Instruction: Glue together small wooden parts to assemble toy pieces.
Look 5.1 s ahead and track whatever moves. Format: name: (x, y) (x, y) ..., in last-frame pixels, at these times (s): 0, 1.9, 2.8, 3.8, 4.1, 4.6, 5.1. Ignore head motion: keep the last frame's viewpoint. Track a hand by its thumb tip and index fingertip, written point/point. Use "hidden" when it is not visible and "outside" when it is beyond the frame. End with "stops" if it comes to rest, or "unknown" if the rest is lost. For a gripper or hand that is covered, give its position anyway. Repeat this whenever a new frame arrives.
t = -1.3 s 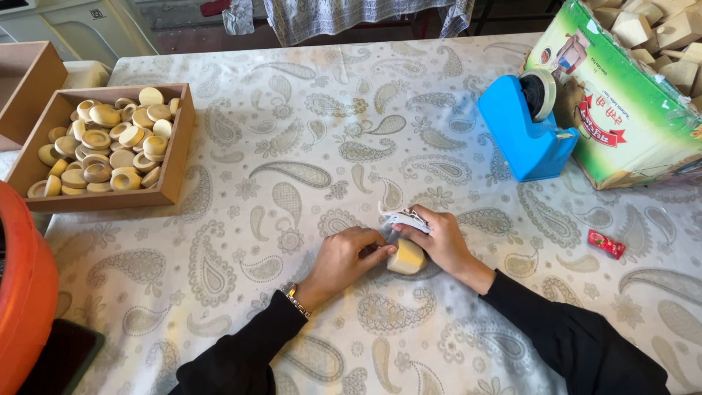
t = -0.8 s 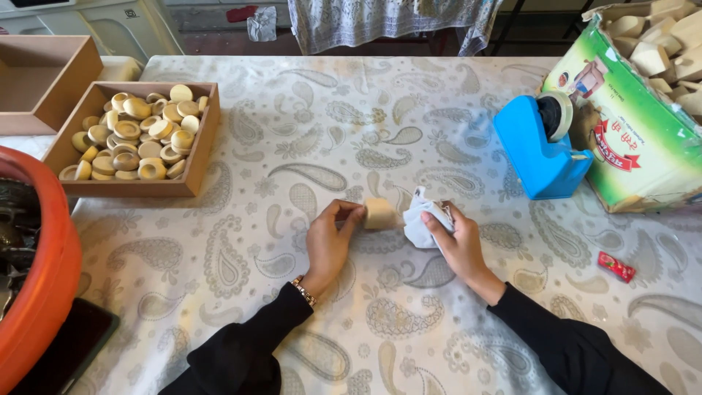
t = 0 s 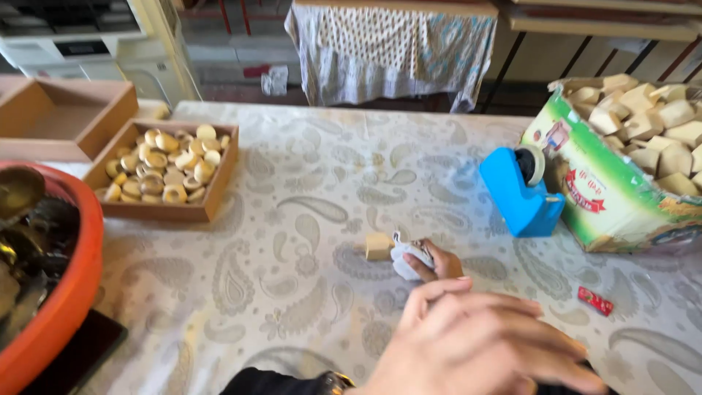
wooden spinning top with stem: hidden hidden hidden outside (462, 242) hidden hidden
small white cloth: (409, 259) (442, 278) hidden (697, 205) (469, 269) (446, 268) (420, 256)
left hand: (522, 384)/(546, 345) (501, 393)/(540, 387) (480, 355)/(485, 347) (481, 357)/(484, 349) (477, 351)/(475, 342) (440, 281)/(420, 255) (413, 280)/(404, 254)
right hand: (408, 261)/(413, 252) (444, 290)/(440, 267) (678, 177)/(685, 142) (665, 191)/outside (459, 264)/(478, 224) (462, 243)/(457, 242) (421, 274)/(421, 261)

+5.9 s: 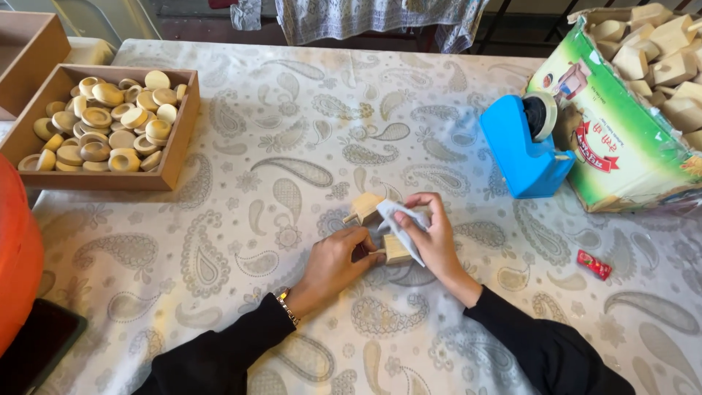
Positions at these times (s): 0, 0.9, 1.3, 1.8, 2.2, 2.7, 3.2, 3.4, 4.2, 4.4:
wooden spinning top with stem: (396, 248) (398, 261) (389, 250) (382, 253) (398, 252) (387, 249) (386, 251) (391, 245) (396, 246) (388, 254)
small white cloth: (401, 223) (400, 233) (398, 226) (393, 239) (418, 230) (394, 233) (391, 232) (402, 224) (410, 218) (394, 228)
right hand: (400, 215)/(408, 205) (387, 245)/(394, 240) (396, 253)/(392, 229) (375, 270)/(381, 231) (403, 227)/(415, 232) (390, 236)/(381, 223) (387, 241)/(379, 225) (397, 225)/(391, 212) (412, 220)/(405, 205) (389, 243)/(386, 217)

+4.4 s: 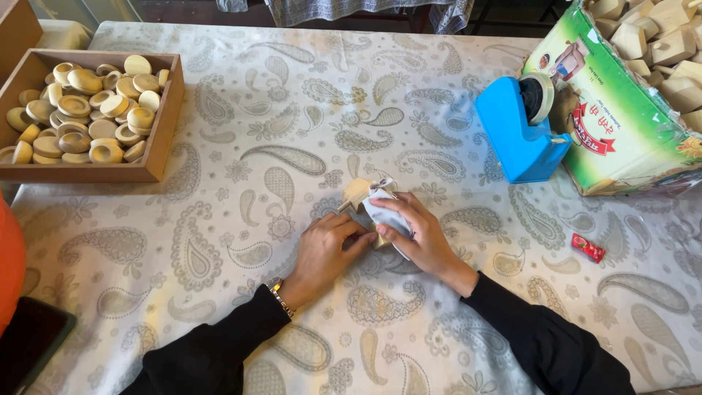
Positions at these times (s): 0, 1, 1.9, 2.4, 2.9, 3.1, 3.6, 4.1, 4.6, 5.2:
wooden spinning top with stem: (381, 239) (385, 231) (375, 222) (379, 220) (383, 226) (383, 226) (383, 224) (382, 230) (380, 235) (379, 236)
small white cloth: (386, 213) (388, 205) (398, 203) (401, 203) (387, 202) (385, 221) (402, 207) (387, 213) (380, 210) (375, 214)
right hand: (381, 228)/(378, 201) (386, 215)/(378, 198) (402, 215)/(393, 206) (406, 213)/(392, 205) (398, 206)/(386, 201) (392, 228)/(387, 212) (406, 199)/(399, 189) (392, 209)/(386, 197) (378, 227)/(368, 216) (382, 232)/(372, 221)

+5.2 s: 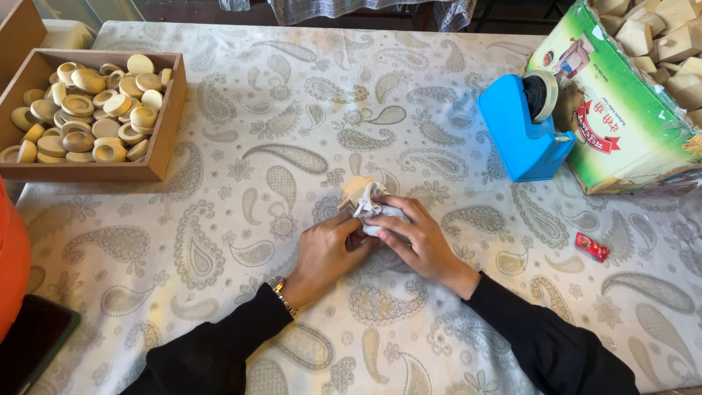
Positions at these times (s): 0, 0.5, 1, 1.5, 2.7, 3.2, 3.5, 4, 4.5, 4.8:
small white cloth: (377, 213) (384, 208) (403, 192) (390, 200) (380, 223) (386, 207) (382, 221) (393, 239) (366, 232) (397, 221)
left hand: (371, 240)/(359, 237) (375, 245)/(358, 243) (376, 243)/(358, 244) (372, 240)/(363, 240) (367, 248)/(356, 243) (370, 247)/(360, 243) (370, 247)/(361, 240) (375, 238)/(348, 189) (347, 229)/(344, 216) (358, 220)/(348, 218)
right hand: (384, 232)/(374, 220) (390, 225)/(382, 212) (403, 205)/(396, 192) (393, 206)/(384, 197) (377, 233)/(370, 219) (391, 226)/(382, 208) (382, 221)/(378, 211) (433, 223)/(392, 208) (385, 251)/(378, 223) (434, 198)/(414, 195)

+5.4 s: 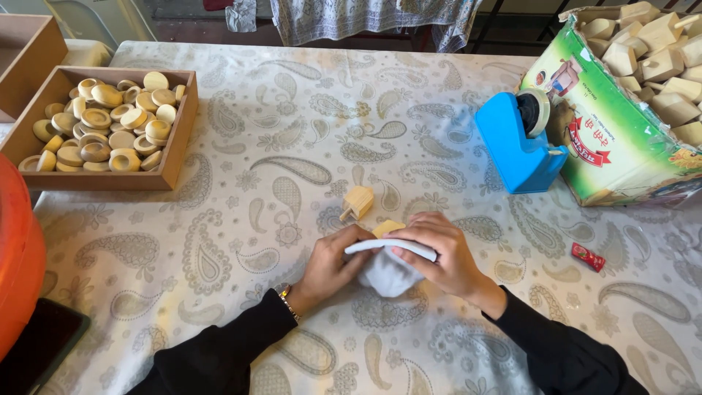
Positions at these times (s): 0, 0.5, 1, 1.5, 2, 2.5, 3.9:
small white cloth: (389, 264) (398, 226) (402, 238) (391, 252) (394, 242) (412, 217) (406, 212)
left hand: (372, 258)/(373, 242) (384, 263)/(340, 186) (383, 262)/(378, 222) (365, 245)/(358, 231) (374, 246)/(360, 231) (379, 250)/(367, 233) (379, 255)/(365, 249)
right hand: (396, 252)/(390, 235) (414, 217)/(424, 177) (408, 238)/(405, 202) (391, 267)/(387, 214) (390, 264)/(387, 240) (408, 215)/(405, 200) (406, 219)/(398, 203)

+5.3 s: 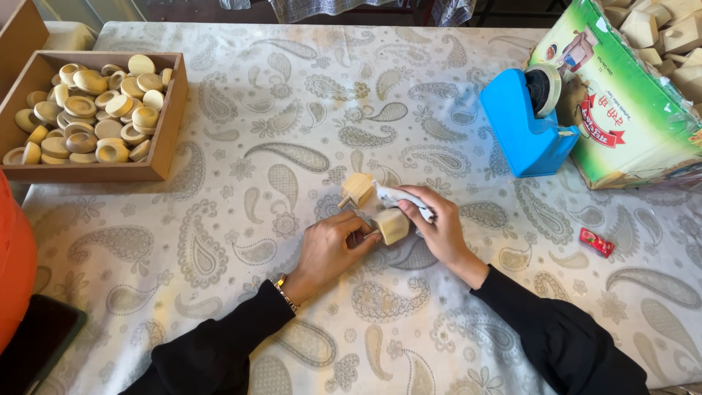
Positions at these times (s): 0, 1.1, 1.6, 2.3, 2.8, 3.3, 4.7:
small white cloth: (401, 199) (392, 206) (385, 214) (385, 216) (381, 224) (398, 201) (378, 220)
right hand: (402, 206)/(398, 191) (389, 213)/(383, 196) (386, 225)/(375, 208) (385, 225)/(376, 209) (385, 235)/(375, 213) (398, 210)/(391, 194) (382, 233)/(369, 219)

